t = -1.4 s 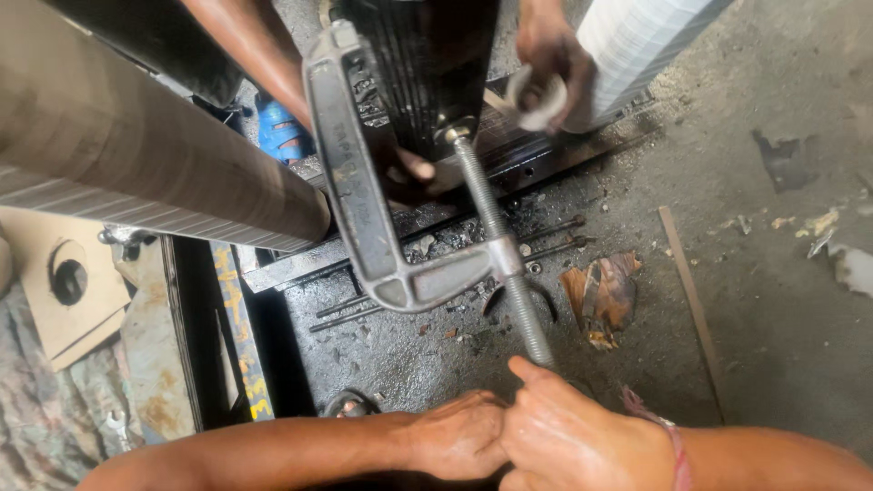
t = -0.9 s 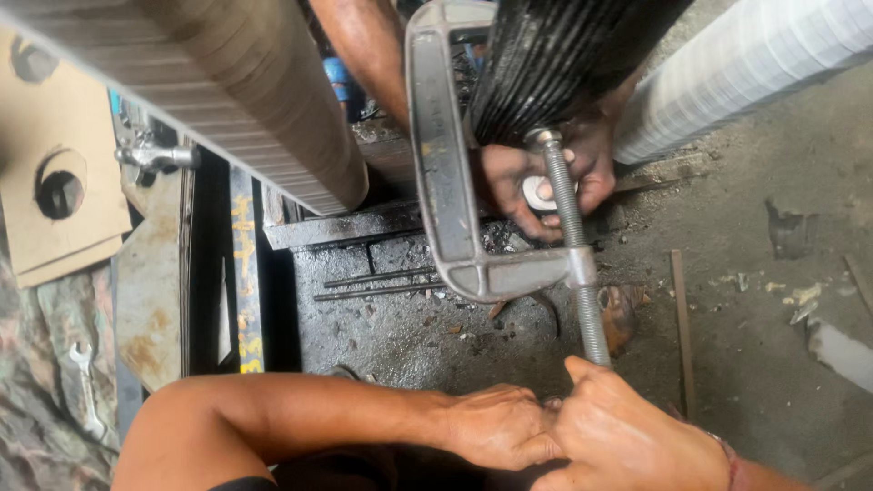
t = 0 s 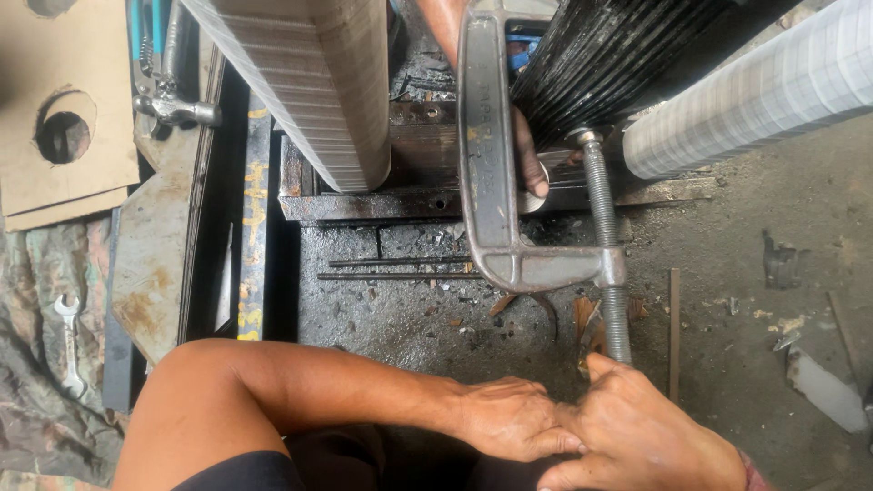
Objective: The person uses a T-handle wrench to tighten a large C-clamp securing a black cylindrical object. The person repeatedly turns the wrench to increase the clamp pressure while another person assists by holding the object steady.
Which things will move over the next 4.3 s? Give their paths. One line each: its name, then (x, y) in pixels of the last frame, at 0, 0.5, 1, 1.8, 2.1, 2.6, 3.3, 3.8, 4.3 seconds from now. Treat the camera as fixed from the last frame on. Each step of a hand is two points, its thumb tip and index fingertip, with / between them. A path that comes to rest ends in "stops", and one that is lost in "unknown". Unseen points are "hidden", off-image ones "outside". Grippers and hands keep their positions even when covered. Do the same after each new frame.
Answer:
large grey metal C-clamp: (496, 235) (497, 230) (489, 229) (459, 226) (456, 226) (455, 225) (476, 228) (501, 217) (496, 219)
left hand: (577, 448)/(536, 444) (578, 446)/(531, 442) (573, 445)/(539, 440) (533, 441)/(513, 441) (525, 440)/(506, 441) (526, 442)/(508, 443) (550, 441)/(532, 437) (582, 432)/(568, 441) (579, 433)/(560, 439)
right hand: (551, 488)/(599, 452) (549, 480)/(589, 446) (541, 484)/(579, 450) (524, 489)/(564, 448) (520, 480)/(570, 444) (521, 484)/(570, 442) (531, 485)/(568, 447) (550, 474)/(576, 423) (545, 478)/(576, 426)

